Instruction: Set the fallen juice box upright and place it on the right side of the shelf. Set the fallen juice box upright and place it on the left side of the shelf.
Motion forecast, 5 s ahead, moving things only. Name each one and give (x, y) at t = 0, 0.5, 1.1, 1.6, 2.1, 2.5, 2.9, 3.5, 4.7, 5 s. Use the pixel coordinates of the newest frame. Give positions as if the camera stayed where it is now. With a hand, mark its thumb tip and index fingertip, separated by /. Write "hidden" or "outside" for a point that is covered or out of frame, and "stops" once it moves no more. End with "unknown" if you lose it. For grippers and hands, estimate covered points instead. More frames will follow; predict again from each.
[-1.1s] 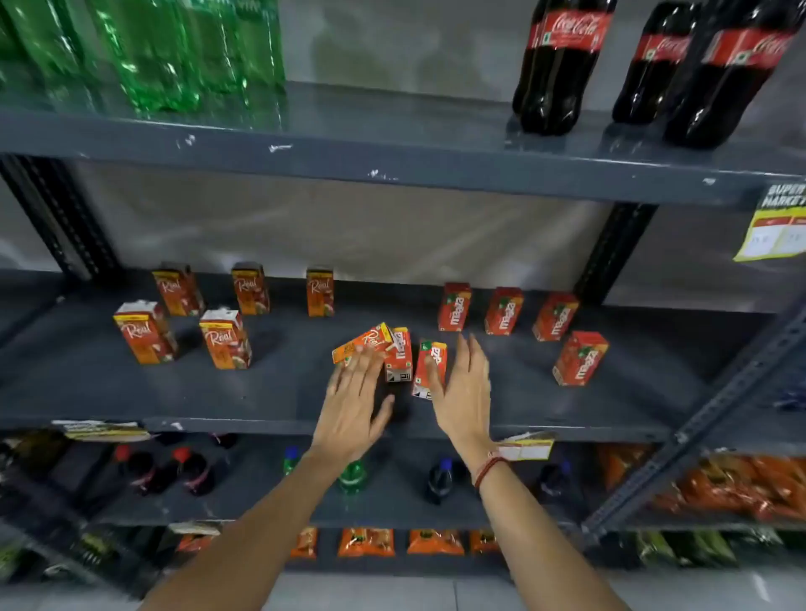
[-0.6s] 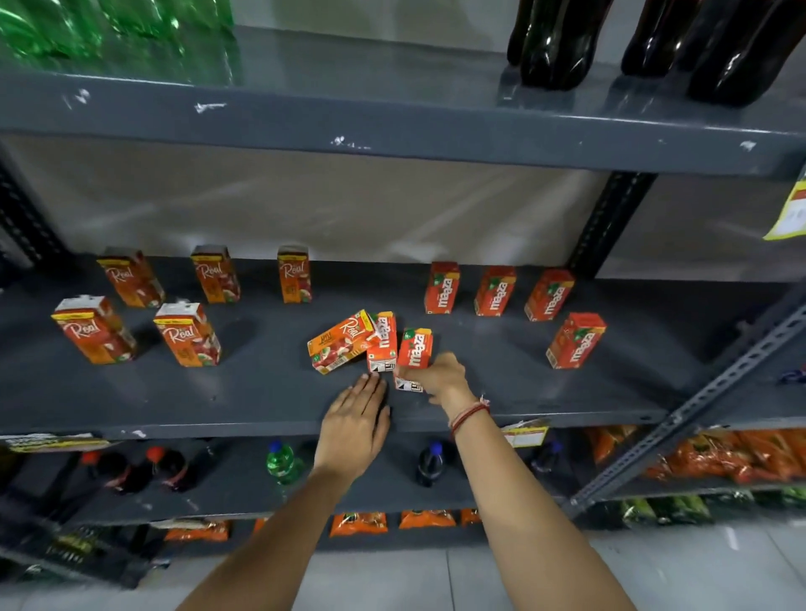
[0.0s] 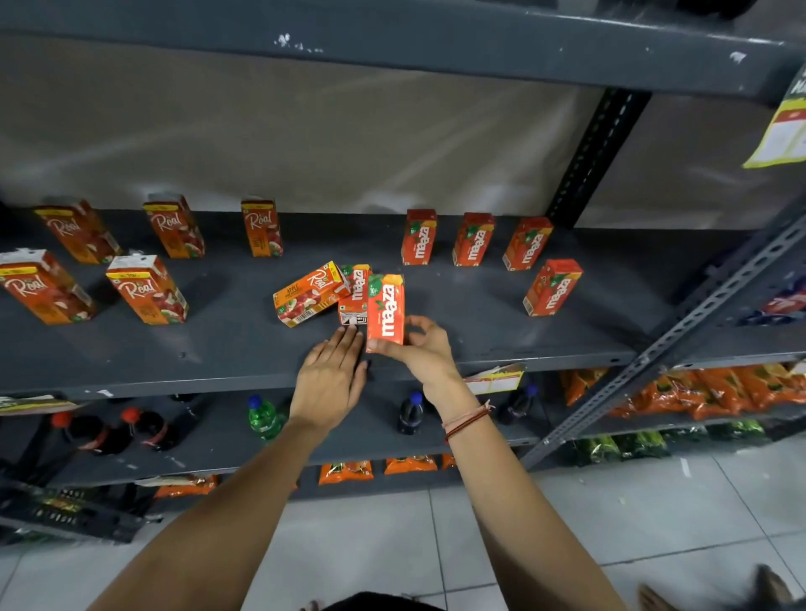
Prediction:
red Maaza juice box: (385, 310) (397, 302) (488, 281) stops
red Maaza juice box: (355, 294) (355, 294) (355, 294) (355, 294) (354, 291) (361, 284) (367, 271) (396, 278) (436, 286) (436, 286)
left hand: (361, 362)/(354, 341) (360, 360)/(353, 343) (363, 356)/(353, 344) (365, 354)/(355, 344) (339, 355)/(329, 344) (338, 357)/(330, 345) (337, 357)/(328, 346) (337, 356)/(330, 345) (289, 356)/(287, 351) (254, 342)/(241, 336)
right hand: (366, 346)/(397, 327) (374, 337)/(396, 322) (473, 313)/(493, 288) (479, 320)/(500, 314) (331, 304)/(357, 301) (337, 307)/(365, 304) (348, 303)/(375, 290) (377, 314)/(402, 289) (311, 306)/(319, 333) (276, 286)/(332, 301)

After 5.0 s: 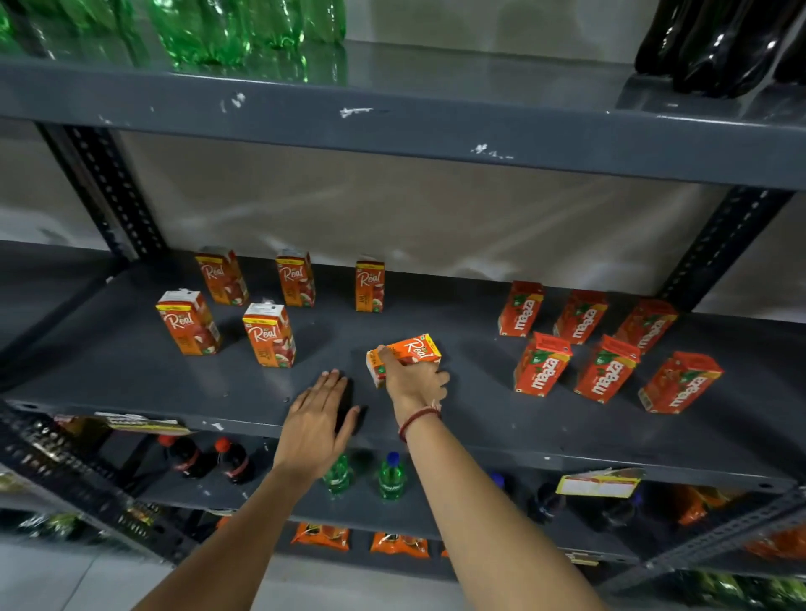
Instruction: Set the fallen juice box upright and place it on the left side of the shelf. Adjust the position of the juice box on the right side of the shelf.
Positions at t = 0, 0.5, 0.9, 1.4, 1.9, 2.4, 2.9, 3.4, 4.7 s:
orange Real juice box: (403, 358) (388, 343) (385, 348) (381, 340) (368, 336) (358, 341) stops
left hand: (355, 398)/(339, 388) (354, 400)/(340, 394) (353, 403)/(340, 393) (351, 408)/(338, 391) (351, 409)/(341, 392) (352, 408)/(342, 388) (376, 406)/(366, 383) (551, 408)/(507, 369) (544, 399)/(511, 381)
right hand: (382, 345)/(429, 365) (356, 356)/(397, 356) (360, 377)/(394, 356) (359, 366)/(393, 343) (354, 361)/(376, 336) (343, 372)/(361, 345) (417, 376)/(429, 362) (573, 392)/(618, 389) (572, 397)/(607, 387)

